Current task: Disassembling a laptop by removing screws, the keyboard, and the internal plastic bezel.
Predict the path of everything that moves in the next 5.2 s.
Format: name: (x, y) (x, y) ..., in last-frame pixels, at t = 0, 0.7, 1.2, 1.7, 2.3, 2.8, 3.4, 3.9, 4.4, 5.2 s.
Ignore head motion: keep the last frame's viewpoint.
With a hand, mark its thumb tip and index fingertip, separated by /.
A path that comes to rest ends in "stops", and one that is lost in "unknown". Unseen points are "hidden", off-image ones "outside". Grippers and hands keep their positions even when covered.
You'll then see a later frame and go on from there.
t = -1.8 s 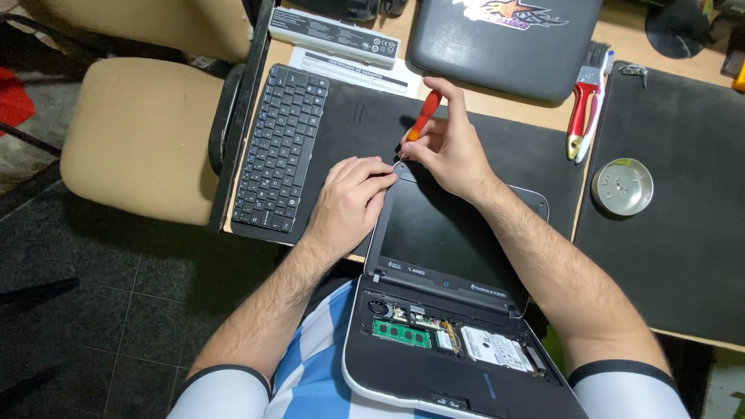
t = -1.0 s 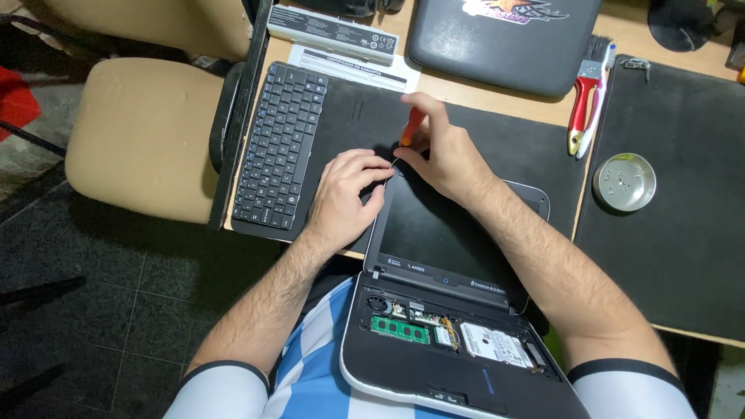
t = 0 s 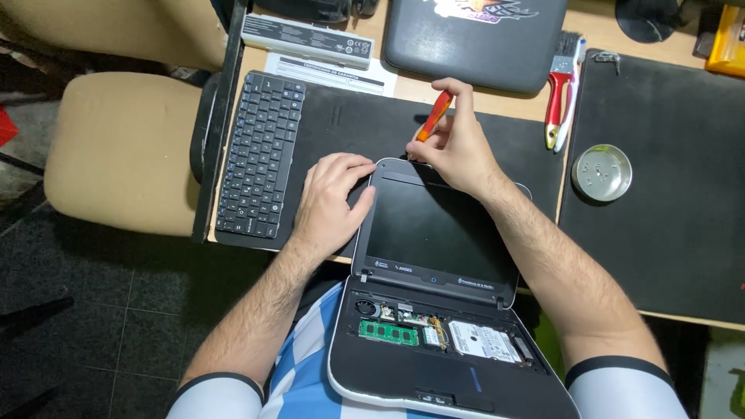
orange-red screwdriver: (433, 119) (420, 137) (436, 119) (456, 126) (456, 124) (505, 136) (497, 151) (515, 144) (505, 150) (484, 128)
left hand: (371, 188)/(374, 169) (371, 187)/(375, 169) (379, 181)/(394, 159) (391, 178)/(395, 162) (397, 179)/(399, 161) (399, 178)/(398, 161) (398, 178)/(400, 162) (398, 179)/(399, 161) (398, 179)/(398, 161) (415, 182)/(417, 163)
right hand: (410, 148)/(431, 93) (408, 160)/(418, 118) (412, 149)/(434, 90) (432, 153)/(459, 93) (431, 152)/(457, 93) (480, 161)/(512, 102) (477, 170)/(500, 128) (486, 165)/(521, 114) (482, 172)/(510, 125) (490, 149)/(481, 101)

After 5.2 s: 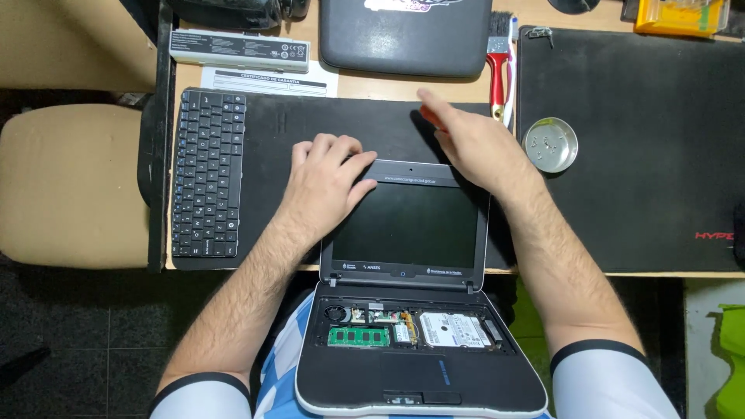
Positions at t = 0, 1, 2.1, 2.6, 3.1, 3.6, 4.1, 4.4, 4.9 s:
orange-red screwdriver: (431, 118) (442, 139) (453, 110) stops
left hand: (372, 180)/(371, 161) (393, 186)/(374, 162) (404, 190)/(370, 162) (405, 190)/(366, 166) (399, 192)/(361, 166) (380, 191)/(346, 165) (357, 192)/(332, 170) (339, 226)/(327, 217) (336, 248)/(326, 235)
right hand: (440, 137)/(423, 91) (454, 143)/(443, 129) (414, 190)/(452, 167) (418, 189)/(467, 173) (436, 183)/(475, 172) (463, 199)/(491, 182) (471, 216)/(497, 196) (478, 226)/(500, 204) (475, 234)/(496, 215)

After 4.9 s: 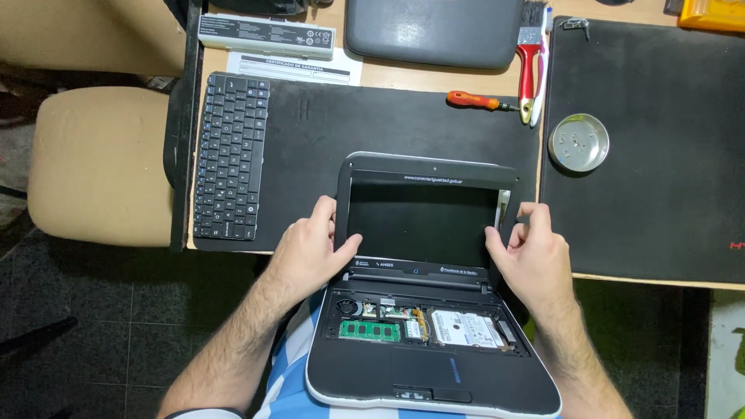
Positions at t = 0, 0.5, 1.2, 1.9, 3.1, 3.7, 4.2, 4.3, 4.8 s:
black plastic screen bezel: (424, 221) (426, 220) (418, 190) (305, 142) (247, 153) (244, 158) stops
left hand: (351, 238)/(341, 225) (363, 270)/(350, 229) (354, 246)/(341, 220) (254, 211)/(210, 193) (309, 233)/(291, 211) (306, 234)/(288, 213) (310, 237)/(289, 214) (314, 247)/(287, 214) (232, 252)/(245, 226)
right hand: (494, 232)/(518, 213) (490, 256)/(516, 222) (492, 238)/(507, 176) (370, 135)/(371, 105) (321, 130)/(315, 67) (411, 170)/(411, 152) (484, 178)/(491, 172) stops

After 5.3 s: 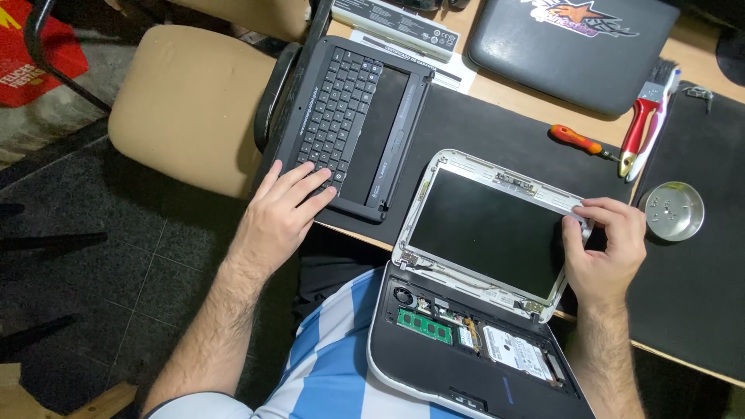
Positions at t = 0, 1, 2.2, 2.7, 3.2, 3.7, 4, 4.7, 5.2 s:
orange-red screwdriver: (581, 142) (581, 142) (630, 162) (625, 164) (649, 170) (673, 216) (661, 213) (637, 227) (633, 229)
black plastic screen bezel: (347, 129) (364, 124) stops
left hand: (312, 206)/(334, 189) (453, 219)/(476, 198) (374, 192)/(349, 133) (380, 201)/(353, 134) (434, 238)/(446, 212) (464, 236)/(480, 216) (454, 235)/(472, 212) (461, 233)/(483, 211) (471, 254)/(487, 205)
right hand: (572, 213)/(578, 212) (595, 173)/(603, 142) (614, 172)/(632, 162) (609, 173)/(629, 163) (633, 173)/(651, 166) (647, 213)/(717, 196) (633, 210)/(696, 193) (643, 230)/(652, 219) (657, 228)/(648, 208)

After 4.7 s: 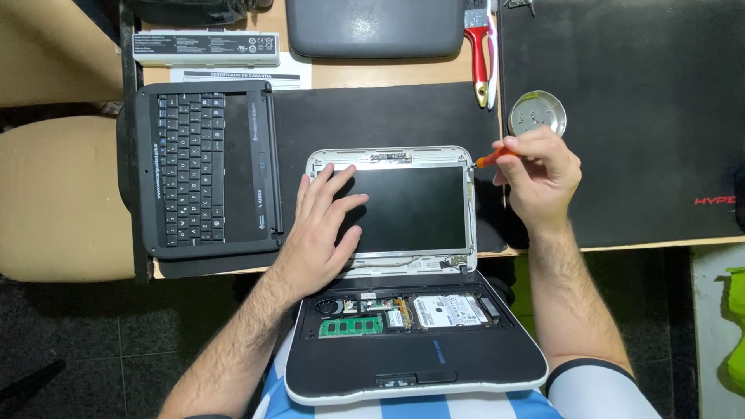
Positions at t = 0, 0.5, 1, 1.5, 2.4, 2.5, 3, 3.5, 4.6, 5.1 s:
orange-red screwdriver: (495, 156) (497, 158) (493, 154) (497, 148) (539, 136) (567, 128) (616, 100) (415, 114) (318, 140) (303, 153)
left hand: (358, 227)/(368, 198) (379, 241)/(373, 189) (385, 252)/(373, 187) (385, 248)/(374, 185) (386, 248)/(374, 184) (384, 249)/(373, 184) (387, 246)/(376, 182) (387, 248)/(376, 184) (375, 231)/(370, 198) (375, 231)/(376, 189)
right hand: (503, 156)/(507, 142) (513, 149)/(505, 132) (515, 139)/(489, 128) (522, 134)/(498, 126) (567, 132)/(555, 116) (596, 123)/(583, 118) (589, 94)/(590, 98) (402, 126)/(415, 78) (318, 155)/(306, 114) (313, 142)/(285, 135)

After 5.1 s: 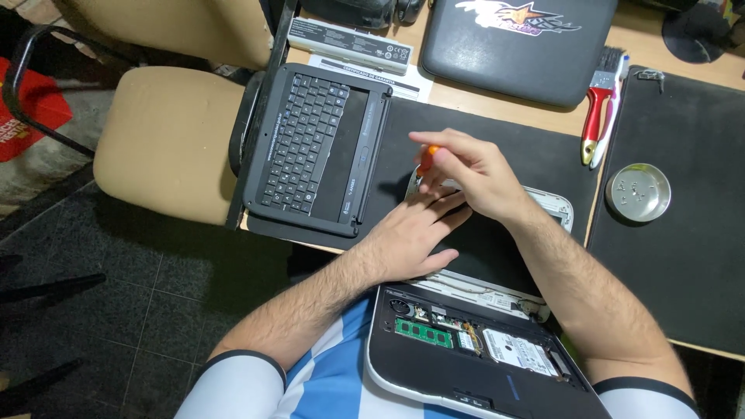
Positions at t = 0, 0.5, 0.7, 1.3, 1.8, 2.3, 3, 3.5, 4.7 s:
orange-red screwdriver: (428, 158) (431, 160) (426, 165) (434, 169) (432, 158) (450, 147) (712, 191) (703, 259) (608, 297)
left hand: (460, 249)/(474, 211) (466, 264)/(476, 208) (463, 266)/(472, 212) (467, 264)/(475, 208) (463, 262)/(471, 209) (461, 263)/(467, 210) (457, 262)/(469, 207) (460, 258)/(469, 208) (465, 256)/(474, 208)
right hand: (438, 151)/(413, 138) (426, 163)/(432, 152) (429, 158)/(423, 158) (440, 158)/(436, 153) (443, 147)/(422, 149) (445, 147)/(441, 134) (678, 177)/(680, 179) (678, 249)/(659, 242) (586, 295)/(652, 288)

